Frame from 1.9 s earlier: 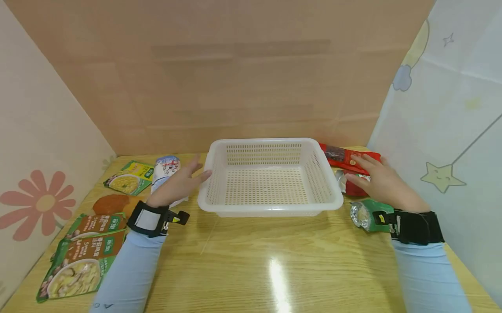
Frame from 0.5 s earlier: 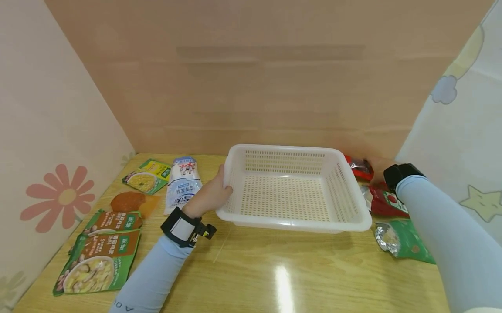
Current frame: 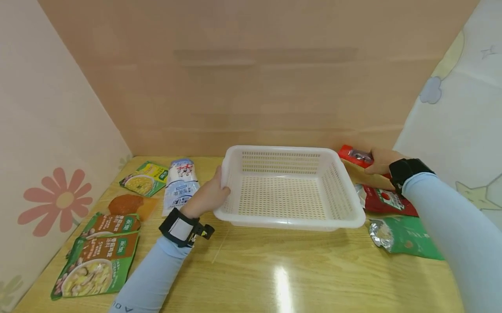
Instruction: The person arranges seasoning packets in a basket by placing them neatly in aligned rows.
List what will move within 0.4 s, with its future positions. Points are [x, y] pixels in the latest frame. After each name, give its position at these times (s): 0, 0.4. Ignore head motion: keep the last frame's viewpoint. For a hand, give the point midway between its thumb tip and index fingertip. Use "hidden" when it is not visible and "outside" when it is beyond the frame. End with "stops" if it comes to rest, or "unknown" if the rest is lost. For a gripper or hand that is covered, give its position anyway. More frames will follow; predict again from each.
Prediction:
red dried chili pouch: [364, 159] [386, 144]
right hand: [375, 167] [386, 147]

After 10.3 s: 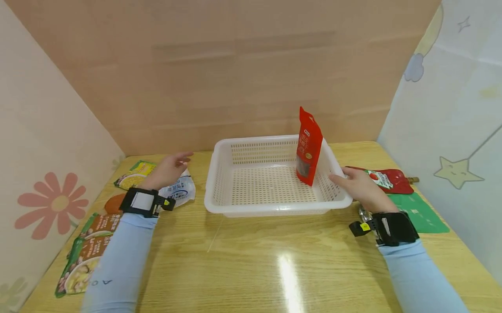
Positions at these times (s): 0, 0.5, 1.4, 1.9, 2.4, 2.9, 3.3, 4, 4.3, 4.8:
white and blue salt pouch: [180, 186] [180, 186] [183, 179] [168, 145] hidden [202, 142] [238, 152] [263, 170] [261, 166] [269, 162]
left hand: [191, 160] [181, 166] [176, 173] [172, 149] [189, 135] [219, 142] [248, 152] [270, 169] [268, 168] [247, 155]
right hand: [336, 173] [335, 174] [335, 175] [335, 174] [335, 175] [348, 165] [318, 173] [264, 195] [260, 191] [273, 185]

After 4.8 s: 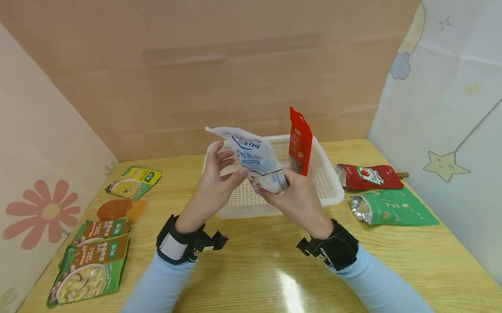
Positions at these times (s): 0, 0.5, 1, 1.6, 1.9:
white and blue salt pouch: [255, 158] [239, 166] [235, 170] [237, 159] hidden
left hand: [238, 155] [247, 159] [233, 159] [233, 146] unknown
right hand: [266, 184] [273, 177] [269, 182] [307, 168] unknown

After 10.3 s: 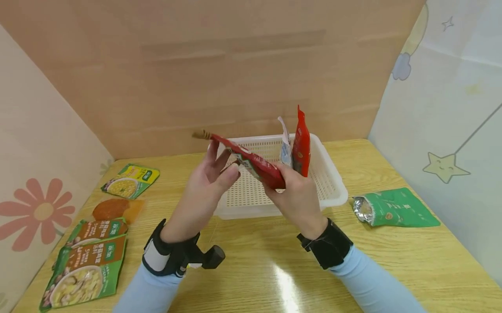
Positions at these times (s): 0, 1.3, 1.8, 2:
Heinz ketchup pouch: [249, 161] [236, 169] [235, 160] hidden
left hand: [231, 149] [223, 155] [226, 144] unknown
right hand: [269, 178] [265, 181] [322, 157] unknown

